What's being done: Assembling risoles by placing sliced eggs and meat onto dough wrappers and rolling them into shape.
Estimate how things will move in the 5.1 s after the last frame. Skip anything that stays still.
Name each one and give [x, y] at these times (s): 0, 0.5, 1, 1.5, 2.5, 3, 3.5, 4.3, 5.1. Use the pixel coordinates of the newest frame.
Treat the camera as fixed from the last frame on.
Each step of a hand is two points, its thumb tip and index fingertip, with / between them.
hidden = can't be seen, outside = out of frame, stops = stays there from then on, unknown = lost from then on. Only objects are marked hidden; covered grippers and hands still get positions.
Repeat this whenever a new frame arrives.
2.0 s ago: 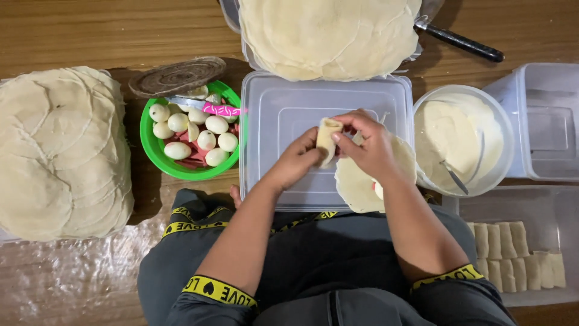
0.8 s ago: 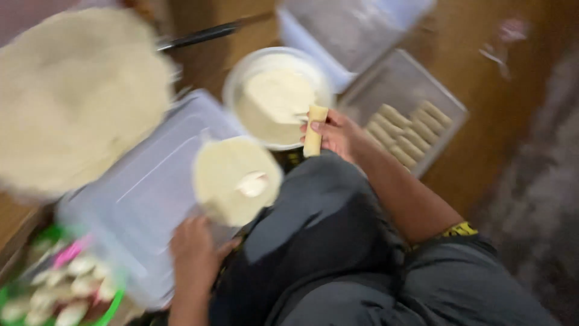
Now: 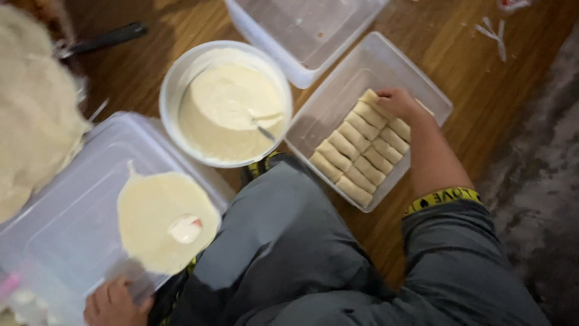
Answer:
rolled risole: [375, 101] [365, 123] stops
egg-filled risole wrapper: [167, 222] [139, 242] [142, 237] [134, 246] [140, 237] [140, 235] [143, 227] [141, 209] [134, 203]
left hand: [144, 290]/[125, 283] [175, 269]/[168, 272] [152, 251]/[138, 261] [166, 275]/[153, 277] [177, 247]/[153, 229] [184, 250]/[173, 237] [167, 227]/[149, 221] [156, 223]/[147, 212] [147, 216]/[143, 192]
right hand: [381, 102]/[377, 96] [206, 247]/[199, 234] [184, 215]/[177, 215] [171, 262]/[157, 253] [188, 233]/[186, 235] [187, 249]/[169, 239] [176, 225]/[164, 218] [170, 209]/[154, 199] [146, 195]/[136, 179]

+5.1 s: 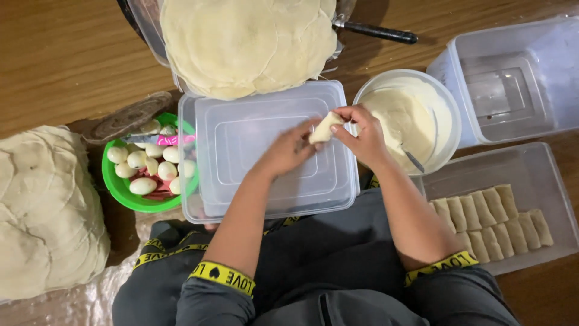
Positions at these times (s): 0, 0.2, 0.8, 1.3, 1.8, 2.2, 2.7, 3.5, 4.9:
egg-filled risole wrapper: [326, 129] [330, 146] [417, 162] [546, 157] [522, 174] hidden hidden hidden hidden
tray of stacked dough wrappers: [45, 213] [45, 213] [45, 213] [45, 213] [45, 213] [45, 213] [45, 213] [14, 256] [116, 210]
left hand: [317, 145]/[321, 126] [300, 129]/[337, 131] [314, 142]/[383, 157] unknown
right hand: [330, 129]/[332, 113] [338, 133]/[339, 110] [404, 170]/[386, 146] [538, 171]/[544, 166] [523, 176]/[526, 177] [440, 116]/[443, 102] [173, 75]/[163, 39] [83, 215]/[99, 230] [91, 74]/[69, 40]

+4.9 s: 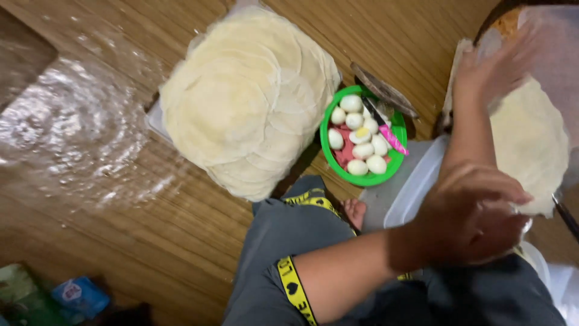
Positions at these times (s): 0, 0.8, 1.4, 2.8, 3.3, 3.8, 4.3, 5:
round dough wrapper: hidden [205, 117] [205, 117] [209, 108] [406, 223] [514, 239] [438, 226] [438, 226]
left hand: [522, 227]/[520, 200] [431, 169]/[416, 140] [390, 148]/[382, 124] [187, 136]/[188, 131] [415, 241]/[408, 226] [510, 255]/[515, 248] [432, 191]/[439, 174] [248, 59]/[248, 64]
right hand: [457, 54]/[515, 39] [186, 93]/[181, 82] [179, 90]/[179, 84] [231, 120]/[224, 112] [449, 242]/[444, 229] [545, 291]/[545, 288] [483, 302]/[494, 293] [331, 108]/[333, 93]

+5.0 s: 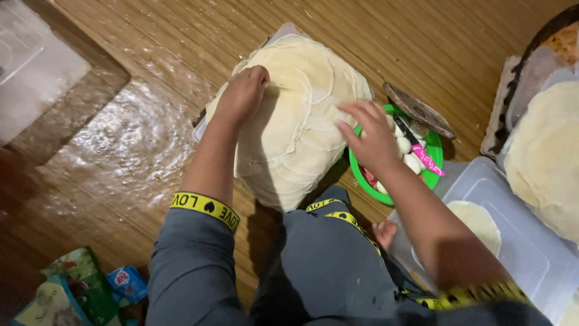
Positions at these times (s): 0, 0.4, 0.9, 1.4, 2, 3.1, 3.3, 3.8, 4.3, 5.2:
round dough wrapper: [276, 100] [261, 96] [348, 210] [537, 313] [527, 302] [505, 292] stops
round dough wrapper: hidden hidden hidden hidden hidden [270, 101] [264, 96] [239, 100] [379, 217] [500, 223]
left hand: [264, 83]/[265, 87] [242, 103]/[242, 92] [346, 231]/[348, 218] outside outside/[512, 319] [254, 73]/[257, 73] [255, 72]/[257, 70] [239, 130]/[237, 126] [391, 223]/[401, 206] [481, 251]/[478, 243]
right hand: [338, 125]/[340, 111] [280, 104]/[282, 104] [399, 223]/[395, 216] outside outside [476, 250]/[484, 240] [419, 196]/[425, 183] [273, 128]/[270, 105] [428, 219]/[422, 213] [505, 274]/[508, 263]

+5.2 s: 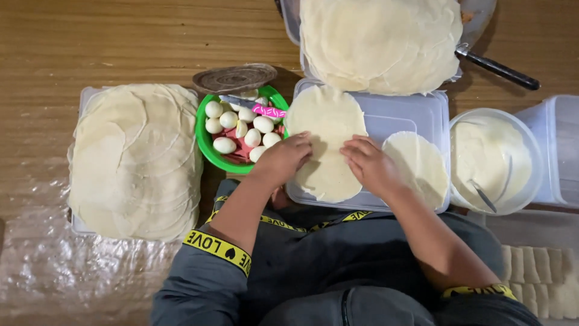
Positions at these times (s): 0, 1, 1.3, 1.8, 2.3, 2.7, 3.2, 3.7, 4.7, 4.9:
round dough wrapper: [326, 122] [297, 119] stops
round dough wrapper: hidden [96, 149] [73, 152] [33, 189] [252, 229] [381, 211] [402, 105] [379, 123] hidden hidden
left hand: [311, 158]/[307, 154] [77, 141]/[79, 138] [58, 151]/[54, 138] [20, 186]/[17, 184] [248, 210]/[240, 215] [339, 199]/[343, 201] [390, 127]/[392, 126] [354, 173]/[353, 157] outside outside/[2, 139]
right hand: [349, 159]/[344, 149] [408, 191]/[408, 170] [391, 192]/[388, 170] [387, 182]/[382, 173] [274, 219]/[280, 175] [410, 214]/[409, 213] [429, 135]/[432, 129] [415, 165]/[411, 157] [84, 119]/[91, 111] [75, 123]/[78, 120]

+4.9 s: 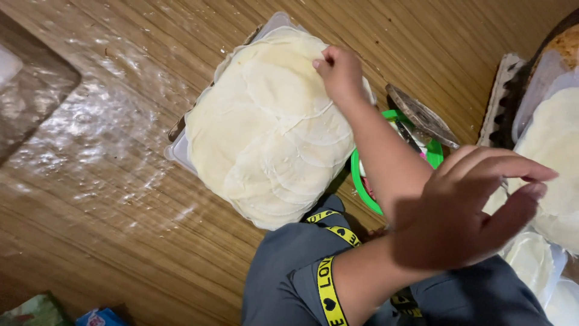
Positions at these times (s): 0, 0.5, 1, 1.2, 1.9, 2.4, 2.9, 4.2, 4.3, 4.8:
round dough wrapper: [289, 80] [387, 114] outside outside [544, 306] hidden hidden hidden hidden hidden
round dough wrapper: hidden hidden hidden hidden hidden [326, 98] [326, 98] [320, 106] [321, 104] [315, 91]
left hand: [540, 196]/[546, 176] outside [553, 278]/[552, 275] [576, 293]/[574, 292] [522, 295]/[516, 285] outside [546, 192]/[566, 177] [548, 217]/[570, 207] [552, 218]/[573, 209] outside
right hand: [318, 66]/[322, 66] [423, 102]/[417, 94] outside outside outside/[541, 324] [377, 104]/[374, 94] [356, 78]/[355, 80] [344, 107]/[344, 106] [349, 102]/[348, 101] [349, 79]/[349, 77]

